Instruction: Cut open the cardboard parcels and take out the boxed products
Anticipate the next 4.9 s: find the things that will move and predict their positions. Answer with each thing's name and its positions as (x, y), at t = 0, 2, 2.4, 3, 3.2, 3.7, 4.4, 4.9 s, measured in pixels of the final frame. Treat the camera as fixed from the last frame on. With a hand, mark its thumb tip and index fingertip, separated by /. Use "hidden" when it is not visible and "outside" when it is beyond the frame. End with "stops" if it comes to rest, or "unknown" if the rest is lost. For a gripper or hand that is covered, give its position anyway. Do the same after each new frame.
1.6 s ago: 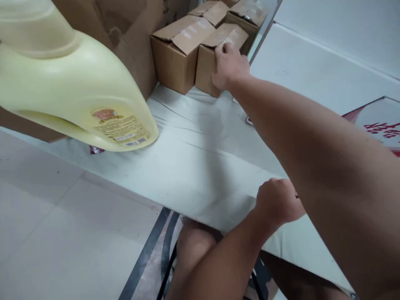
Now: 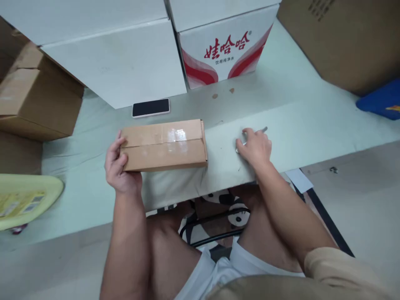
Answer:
small brown cardboard parcel: (164, 146) hidden (212, 170) (216, 170) stops
white utility knife: (253, 135) (241, 167) (249, 167) (277, 146) (277, 145) (276, 143) (291, 145) (299, 134)
right hand: (239, 139)/(243, 133) (220, 168)/(217, 178) (228, 167)/(223, 173) (259, 150)/(250, 152) (255, 150)/(247, 154) (252, 147)/(245, 154) (259, 149)/(258, 143) (264, 139)/(277, 133)

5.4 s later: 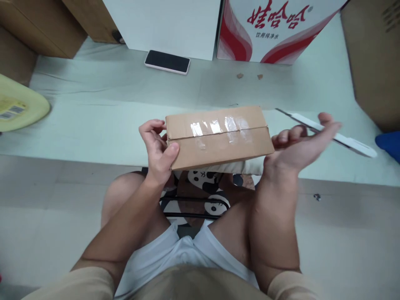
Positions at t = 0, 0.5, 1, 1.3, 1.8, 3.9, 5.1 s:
small brown cardboard parcel: (219, 137) (188, 120) (170, 116) (172, 119) (178, 134) (213, 124) (203, 128)
white utility knife: (328, 133) (274, 132) (245, 137) (260, 130) (253, 121) stops
pink product box: hidden hidden (171, 103) (171, 103) (171, 103) (188, 144) (179, 144)
left hand: (177, 149)/(162, 129) (136, 120)/(136, 105) (118, 120)/(123, 111) (108, 129)/(126, 135) (106, 132)/(128, 142) (200, 149)/(183, 138) (198, 149)/(201, 142)
right hand: (336, 124)/(315, 121) (263, 119)/(255, 113) (230, 135)/(233, 128) (243, 126)/(252, 118) (254, 122)/(253, 129) (253, 140)/(246, 147) (247, 142)/(242, 151)

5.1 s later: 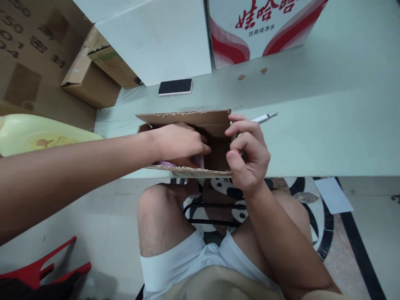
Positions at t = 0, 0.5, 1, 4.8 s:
small brown cardboard parcel: (189, 145) (188, 147) (187, 146) (130, 110)

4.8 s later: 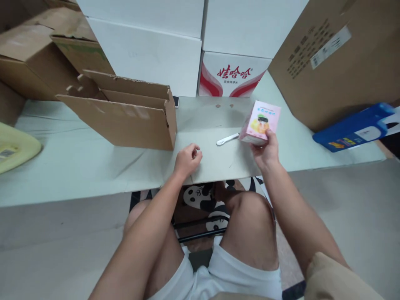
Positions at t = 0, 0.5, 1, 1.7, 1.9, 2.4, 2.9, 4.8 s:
small brown cardboard parcel: (128, 112) (128, 112) (128, 112) (129, 117) (145, 97) (291, 102) (275, 81) (265, 92)
left hand: (200, 152)/(200, 152) (204, 162)/(203, 161) (202, 164)/(201, 163) (207, 164)/(207, 161) (206, 163)/(207, 159) (205, 162)/(204, 159) (203, 162)/(202, 163) (68, 86)/outside

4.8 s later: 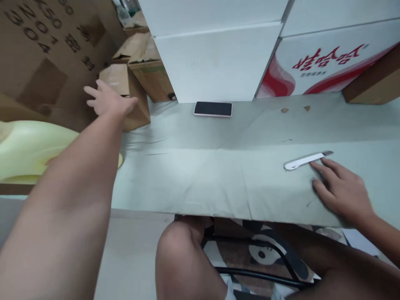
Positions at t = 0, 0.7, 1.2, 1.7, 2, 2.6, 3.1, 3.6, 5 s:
taped brown cardboard parcel: (128, 96) (195, 131) (259, 172) (263, 180) (277, 200) (277, 200) (277, 200) (258, 178) (257, 179)
white utility knife: (307, 160) (307, 160) (307, 160) (307, 160) (307, 160) (307, 160) (307, 160) (307, 160) (328, 208)
left hand: (139, 103)/(95, 81) (187, 160)/(169, 139) (240, 202)/(223, 180) (244, 196)/(228, 181) (220, 299)/(213, 289) (211, 281)/outside outside (230, 193)/(223, 178) (229, 191)/(227, 184)
right hand: (313, 175)/(311, 165) (316, 176)/(311, 162) (316, 176)/(312, 161) (320, 176)/(315, 162) (320, 175)/(318, 162) (322, 178)/(316, 164) (318, 176)/(312, 165) (313, 177)/(303, 161) (307, 196)/(333, 188)

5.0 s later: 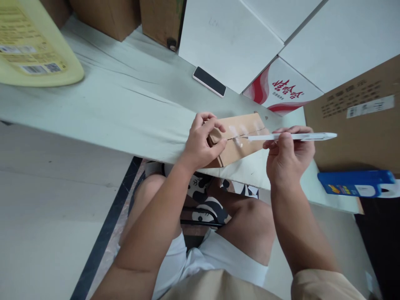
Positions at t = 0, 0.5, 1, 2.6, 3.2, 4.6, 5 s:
taped brown cardboard parcel: (238, 140) (237, 140) (237, 140) (238, 138) (234, 139) (249, 157) (247, 157)
white utility knife: (288, 137) (291, 135) (285, 132) (312, 145) (261, 155) hidden hidden
left hand: (221, 140)/(222, 133) (223, 140)/(222, 133) (222, 139)/(221, 133) (225, 139)/(220, 129) (226, 136)/(210, 119) (231, 134)/(207, 145) (233, 131)/(220, 147)
right hand: (281, 130)/(287, 134) (289, 119)/(292, 134) (281, 113)/(283, 138) (324, 133)/(303, 141) (276, 144)/(273, 138) unknown

